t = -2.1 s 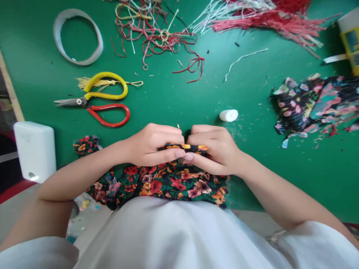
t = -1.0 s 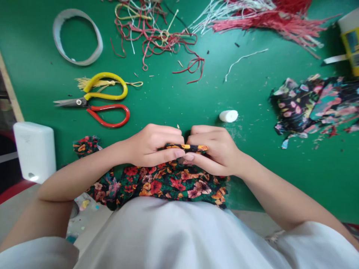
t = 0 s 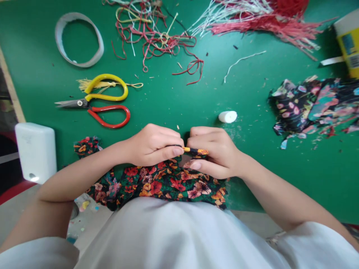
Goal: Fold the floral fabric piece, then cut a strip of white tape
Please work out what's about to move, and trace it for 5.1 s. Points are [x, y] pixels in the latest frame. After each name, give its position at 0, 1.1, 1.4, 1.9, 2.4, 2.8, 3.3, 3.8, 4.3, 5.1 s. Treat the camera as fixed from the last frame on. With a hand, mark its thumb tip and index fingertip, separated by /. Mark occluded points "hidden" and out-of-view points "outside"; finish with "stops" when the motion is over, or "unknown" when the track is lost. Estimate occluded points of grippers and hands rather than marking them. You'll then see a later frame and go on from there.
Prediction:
small floral fabric piece wrapped around card: [188, 155] [193, 150] [191, 139] [191, 139] [192, 137] [193, 137] [192, 141] stops
left hand: [185, 150]/[172, 157] [186, 161]/[174, 157] [185, 148]/[170, 151] [184, 152]/[179, 152] [184, 151]/[174, 152] [185, 152]/[174, 154] [184, 153]/[185, 152] stops
right hand: [187, 166]/[198, 162] [205, 151]/[210, 160] [188, 157]/[188, 159] [190, 152]/[191, 158] stops

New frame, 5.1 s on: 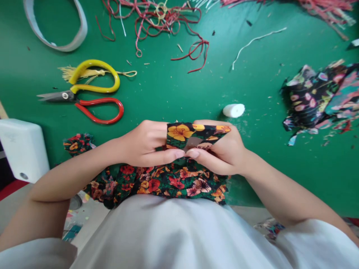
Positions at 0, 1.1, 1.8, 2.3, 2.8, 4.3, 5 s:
small floral fabric piece wrapped around card: [193, 139] [203, 119] [184, 136] [185, 141] [180, 130] [176, 145] [176, 145]
scissors with yellow and red handles: [81, 96] [81, 96] [81, 96] [81, 96] [81, 96] [86, 101] [172, 174]
left hand: [183, 152]/[187, 151] [185, 149]/[165, 155] [164, 120]/[163, 136] [181, 134]/[176, 133] [179, 120]/[178, 107] [92, 104]/[100, 91] [178, 188]/[180, 189]
right hand: [189, 152]/[193, 154] [187, 161]/[191, 157] [189, 162]/[207, 166] [188, 145]/[190, 147] [186, 136]/[189, 132] [263, 69]/[269, 50] [183, 221]/[162, 170]

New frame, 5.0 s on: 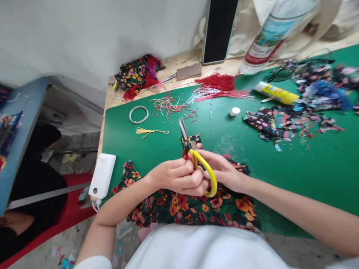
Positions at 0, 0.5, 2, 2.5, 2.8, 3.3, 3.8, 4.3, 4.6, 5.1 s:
scissors with yellow and red handles: [192, 155] [210, 152] [217, 140] [217, 138] [216, 141] [219, 133] [216, 138] [218, 136] [219, 138] [220, 133]
roll of white tape: [139, 114] [139, 114] [185, 140] [192, 153] [190, 153] [193, 151] [195, 155] [195, 153] [195, 153] [194, 149]
left hand: [201, 180]/[202, 177] [138, 123]/[136, 118] [181, 150]/[185, 149] [182, 148]/[182, 157] [179, 148]/[188, 152] [181, 154]/[189, 145] [183, 159]/[188, 149] [186, 168]/[188, 163] [188, 164]/[187, 155] [183, 161]/[191, 162]
right hand: [202, 173]/[188, 159] [201, 160]/[206, 150] [200, 150]/[201, 150] [201, 150]/[195, 145] [199, 151]/[205, 152] [205, 142]/[209, 149] [203, 145]/[204, 150] [205, 149]/[195, 143] [201, 152]/[198, 146] [207, 145]/[208, 146]

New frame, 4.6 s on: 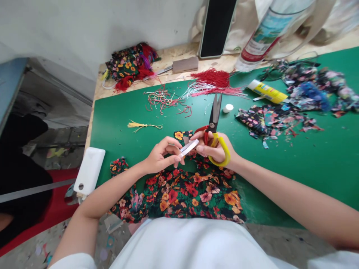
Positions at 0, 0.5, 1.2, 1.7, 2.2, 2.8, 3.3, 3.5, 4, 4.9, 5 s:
scissors with yellow and red handles: [214, 132] [215, 127] [208, 146] [210, 137] [209, 143] [211, 135] [210, 137] [210, 138] [208, 141] [208, 138] [208, 138]
left hand: [180, 158]/[180, 150] [176, 155]/[184, 157] [176, 155]/[185, 151] [174, 157]/[180, 157] [182, 157]/[184, 155] [179, 152]/[180, 149] [173, 154]/[181, 149] [172, 153]/[182, 149] [177, 156]/[181, 153] [172, 153]/[178, 150] [173, 153]/[180, 150]
right hand: [194, 147]/[191, 142] [201, 140]/[202, 141] [192, 159]/[199, 156] [202, 147]/[192, 144] [193, 154]/[188, 148] [197, 146]/[200, 146] [206, 150]/[203, 148] [207, 151]/[203, 149] [195, 149]/[195, 151] [205, 149]/[199, 151] [203, 148]/[197, 150]

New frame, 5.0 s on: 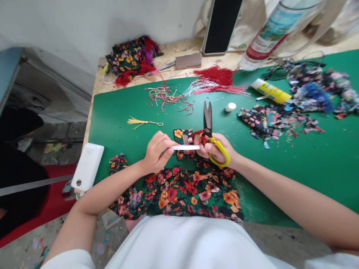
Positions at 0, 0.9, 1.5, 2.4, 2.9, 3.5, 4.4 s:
right hand: [205, 147]/[198, 148] [196, 147]/[200, 150] stops

